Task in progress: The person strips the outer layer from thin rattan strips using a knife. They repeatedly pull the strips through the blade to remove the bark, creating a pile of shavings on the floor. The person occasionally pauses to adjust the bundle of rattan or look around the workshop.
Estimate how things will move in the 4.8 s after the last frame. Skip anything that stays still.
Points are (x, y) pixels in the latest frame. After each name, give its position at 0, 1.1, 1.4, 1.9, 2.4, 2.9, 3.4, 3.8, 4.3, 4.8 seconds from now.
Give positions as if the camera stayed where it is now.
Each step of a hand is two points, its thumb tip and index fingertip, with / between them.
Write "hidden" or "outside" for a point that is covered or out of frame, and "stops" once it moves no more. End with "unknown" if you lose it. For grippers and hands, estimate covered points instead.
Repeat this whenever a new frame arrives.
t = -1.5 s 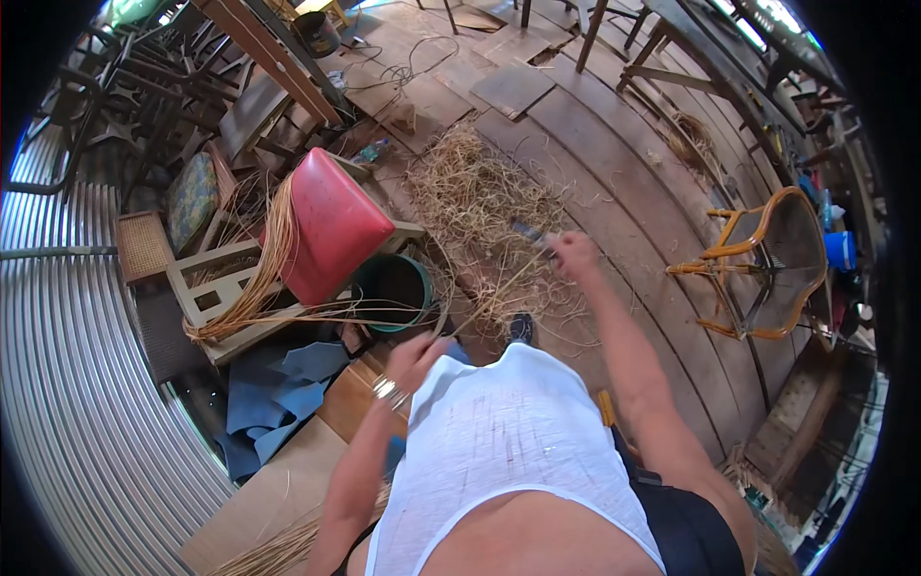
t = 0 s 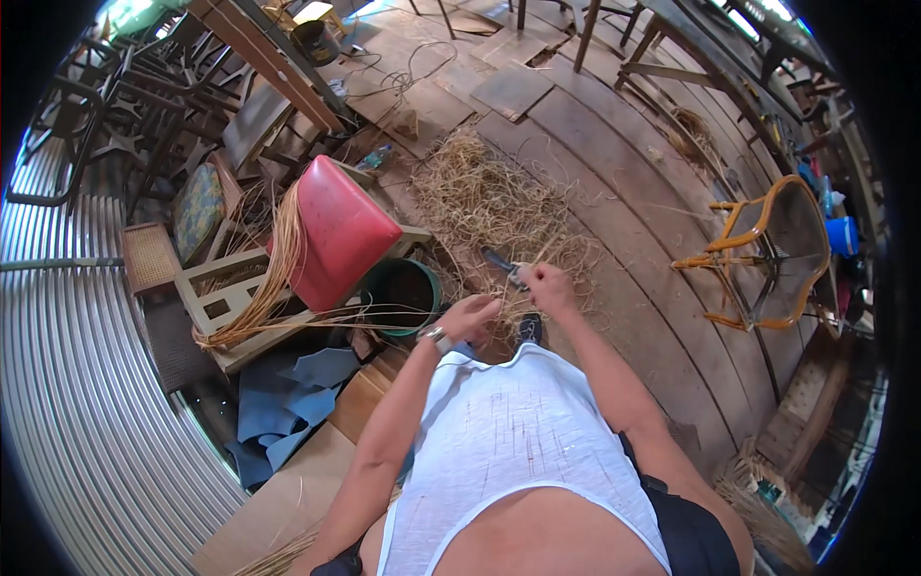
dark-bladed knife: (507, 268) (504, 242) (628, 209) (675, 196) (558, 254) (663, 240) (532, 264) (654, 264) (535, 270) (555, 309)
thin rattan strip: (509, 285) (524, 247) (554, 283) (498, 315) (509, 314) (513, 327) (516, 300) (528, 306) (522, 259) (574, 282)
left hand: (495, 303)/(493, 300) (515, 263)/(510, 280) (450, 344)/(441, 357) (331, 426)/(326, 424) (441, 352)/(438, 359) (373, 376)/(370, 374) (484, 312)/(478, 315) (380, 337)/(375, 342) (488, 286)/(480, 262) (569, 257)/(564, 267)
right hand: (522, 272)/(529, 284) (521, 242)/(531, 255) (638, 210)/(639, 222) (686, 202)/(687, 212) (574, 255)/(572, 256) (673, 237)/(678, 241) (553, 267)/(549, 273) (666, 267)/(665, 274) (561, 281)/(562, 279) (572, 319)/(571, 320)

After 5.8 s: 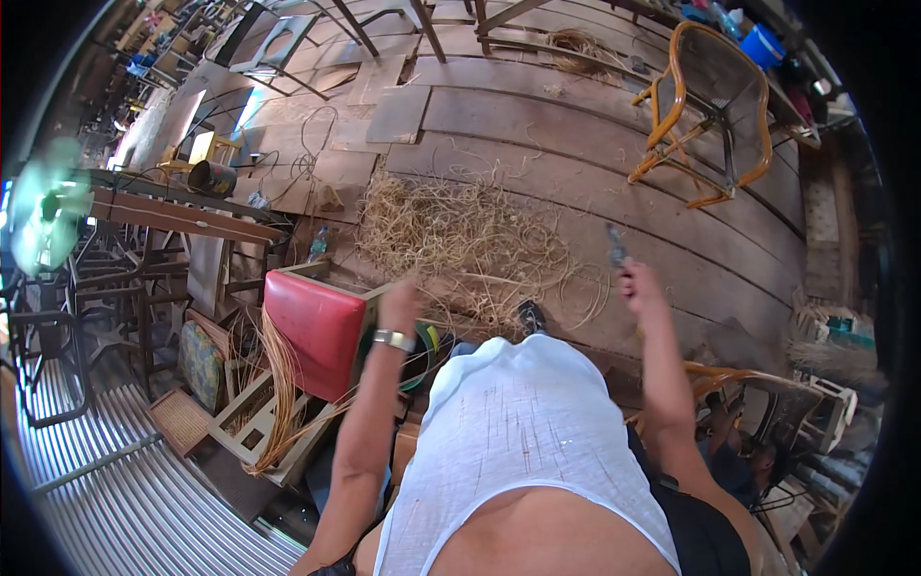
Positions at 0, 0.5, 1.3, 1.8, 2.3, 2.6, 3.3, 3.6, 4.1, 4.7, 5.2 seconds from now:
dark-bladed knife: (619, 251) (541, 257) (528, 205) (539, 290) (510, 280) (500, 286) (694, 165) (629, 200) (509, 264) (520, 272) (657, 217)
thin rattan strip: (504, 281) (465, 288) (474, 328) (495, 292) (521, 308) (513, 306) (464, 352) (484, 312) (535, 274) (529, 287) (483, 307)
left hand: (413, 277)/(421, 289) (412, 272)/(404, 256) (461, 352)/(463, 351) (476, 304)/(480, 311) (511, 320)/(515, 324) (515, 313)/(514, 323) (369, 430)/(374, 437) (386, 358)/(394, 350) (527, 290)/(528, 297) (515, 311)/(506, 319) (366, 390)/(368, 386)
right hand: (622, 257)/(622, 266) (560, 262)/(561, 272) (535, 205)/(527, 215) (557, 284)/(560, 287) (531, 286)/(534, 290) (519, 290)/(526, 303) (695, 162)/(692, 177) (646, 196)/(649, 201) (534, 269)/(540, 271) (542, 264)/(548, 277) (665, 206)/(669, 217)

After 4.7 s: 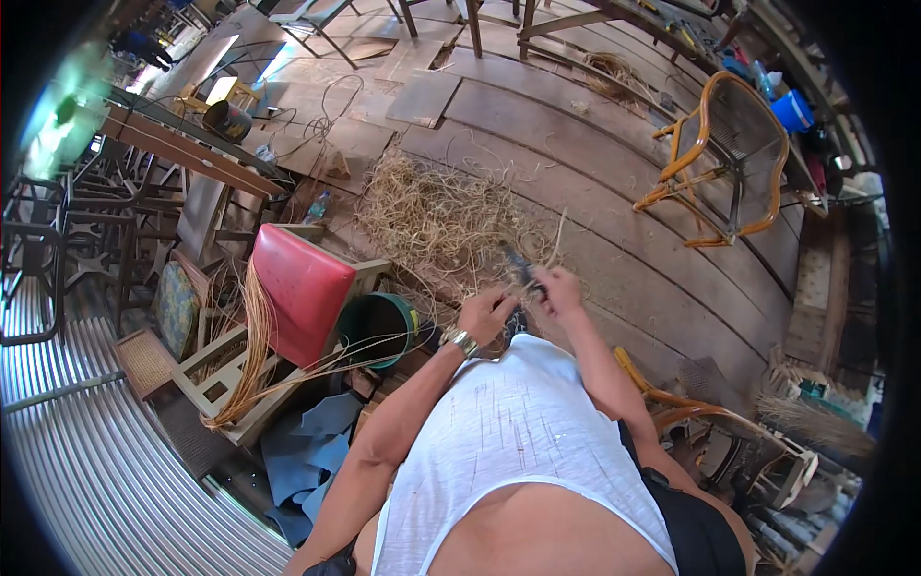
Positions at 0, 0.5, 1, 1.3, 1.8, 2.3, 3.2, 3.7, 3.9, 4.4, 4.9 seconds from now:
dark-bladed knife: (522, 269) (662, 246) (499, 291) (474, 309) (460, 284) (493, 239) (513, 231) (498, 249) (462, 277) (669, 168) (453, 308)
thin rattan strip: (530, 285) (482, 294) (490, 284) (490, 271) (478, 295) (477, 299) (497, 288) (461, 327) (479, 290) (462, 307) (494, 334)
left hand: (513, 304)/(502, 311) (346, 356)/(349, 352) (460, 281)/(456, 274) (482, 242)/(478, 221) (477, 296)/(485, 315) (447, 351)/(442, 358) (457, 347)/(454, 353) (398, 394)/(393, 392) (468, 301)/(474, 312) (329, 503)/(322, 501) (485, 355)/(483, 355)
right hand: (545, 266)/(549, 280) (671, 238)/(673, 249) (520, 285)/(525, 288) (495, 301)/(502, 300) (479, 287)/(491, 296) (506, 236)/(516, 249) (528, 234)/(534, 247) (514, 250)/(524, 260) (480, 276)/(492, 284) (671, 164)/(670, 177) (479, 295)/(485, 298)

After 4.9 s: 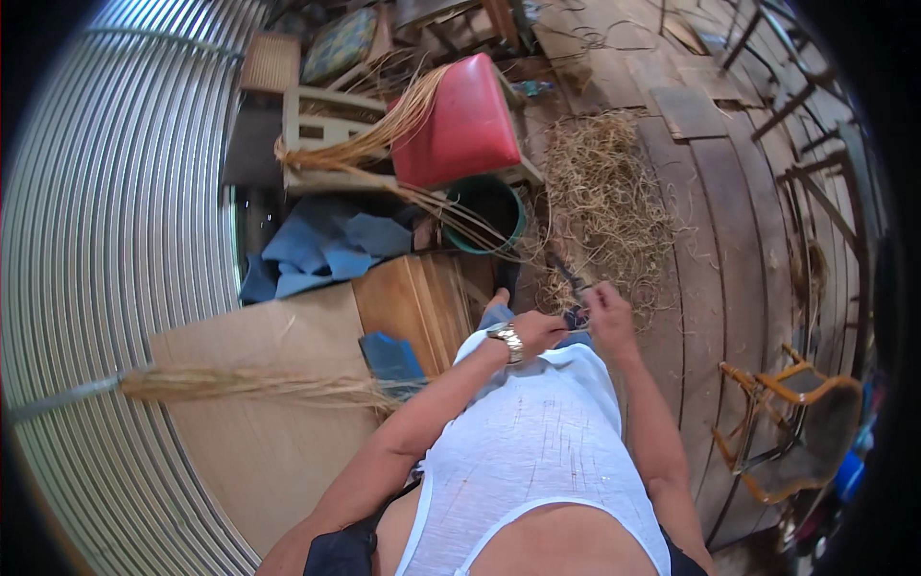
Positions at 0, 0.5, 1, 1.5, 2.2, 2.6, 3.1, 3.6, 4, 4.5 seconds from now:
dark-bladed knife: (570, 276) (712, 322) (636, 275) hidden hidden (628, 364) (599, 361) (539, 306) (632, 348) (672, 399)
thin rattan strip: (574, 328) (544, 351) (261, 342) (139, 365) (132, 357) hidden hidden hidden hidden hidden
left hand: (552, 334)/(548, 331) (390, 348)/(388, 347) (151, 387)/(152, 385) (121, 397)/(117, 395) (114, 369)/(127, 376) (132, 371)/(129, 397) (158, 372)/(149, 386) (405, 311)/(398, 296) (546, 334)/(542, 338) (593, 334)/(590, 328)
right hand: (597, 292)/(598, 298) (721, 331)/(725, 331) (647, 277)/(656, 279) (631, 282)/(648, 286) (573, 288)/(588, 297) (621, 344)/(630, 356) (608, 365)/(612, 374) (552, 319)/(545, 325) (646, 346)/(633, 345) (679, 415)/(664, 424)

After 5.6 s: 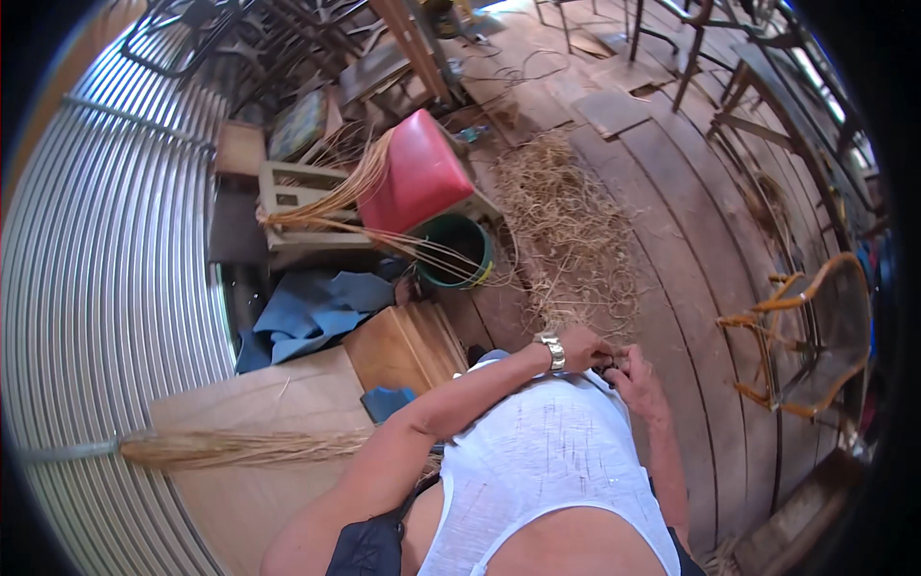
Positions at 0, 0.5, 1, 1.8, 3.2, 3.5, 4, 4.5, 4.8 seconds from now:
dark-bladed knife: (604, 367) (594, 367) (577, 367) hidden (653, 247) (639, 226) (627, 236) (649, 342) (619, 340)
thin rattan strip: hidden hidden hidden (401, 247) (505, 211) (503, 216) (458, 252) (399, 242) (389, 254)
left hand: (605, 362)/(607, 357) (591, 379)/(599, 358) (566, 372)/(580, 344) (386, 218)/(394, 224) (514, 200)/(521, 204) (520, 207)/(527, 211) (481, 275)/(488, 287) (406, 224)/(397, 225) (392, 244)/(382, 256)
right hand: (612, 373)/(621, 354) (598, 367)/(598, 369) (584, 366)/(586, 370) (573, 437)/(579, 451) (664, 254)/(665, 267) (651, 233)/(653, 246) (641, 242)/(643, 254) (656, 350)/(656, 364) (628, 348)/(630, 364)

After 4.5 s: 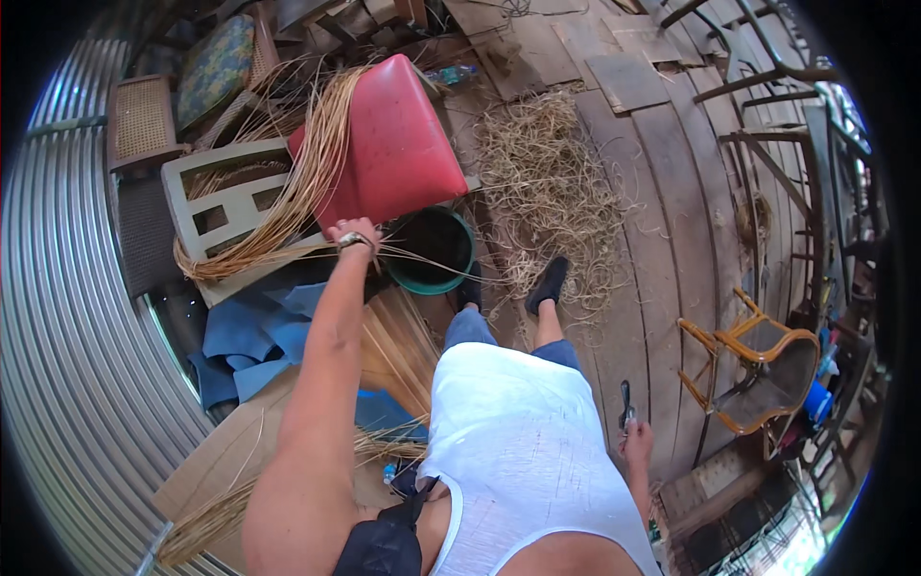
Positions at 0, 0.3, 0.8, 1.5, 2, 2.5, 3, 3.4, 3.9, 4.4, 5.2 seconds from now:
dark-bladed knife: (627, 408) (606, 412) (614, 371) (637, 373) (617, 363) (618, 398) (609, 424) (597, 427) (615, 386) (650, 368) (677, 357)
thin rattan strip: (367, 248) (352, 253) (435, 276) (471, 270) (410, 294) (319, 250) (336, 248) (348, 277) (431, 314) (494, 308) (633, 360)
left hand: (378, 232)/(364, 227) (357, 249)/(344, 259) (468, 250)/(467, 252) (390, 320)/(384, 314) (423, 316)/(418, 257) (318, 257)/(301, 246) (328, 260)/(318, 237) (364, 282)/(363, 277) (478, 331)/(468, 328) (569, 331)/(570, 316) (622, 355)/(613, 354)
right hand: (632, 419)/(628, 428) (613, 426)/(610, 437) (621, 388)/(619, 395) (639, 388)/(636, 393) (624, 378)/(620, 380) (624, 406)/(623, 414) (616, 436)/(613, 445) (604, 438)/(604, 446) (621, 400)/(618, 408) (652, 383)/(646, 389) (669, 383)/(661, 385)

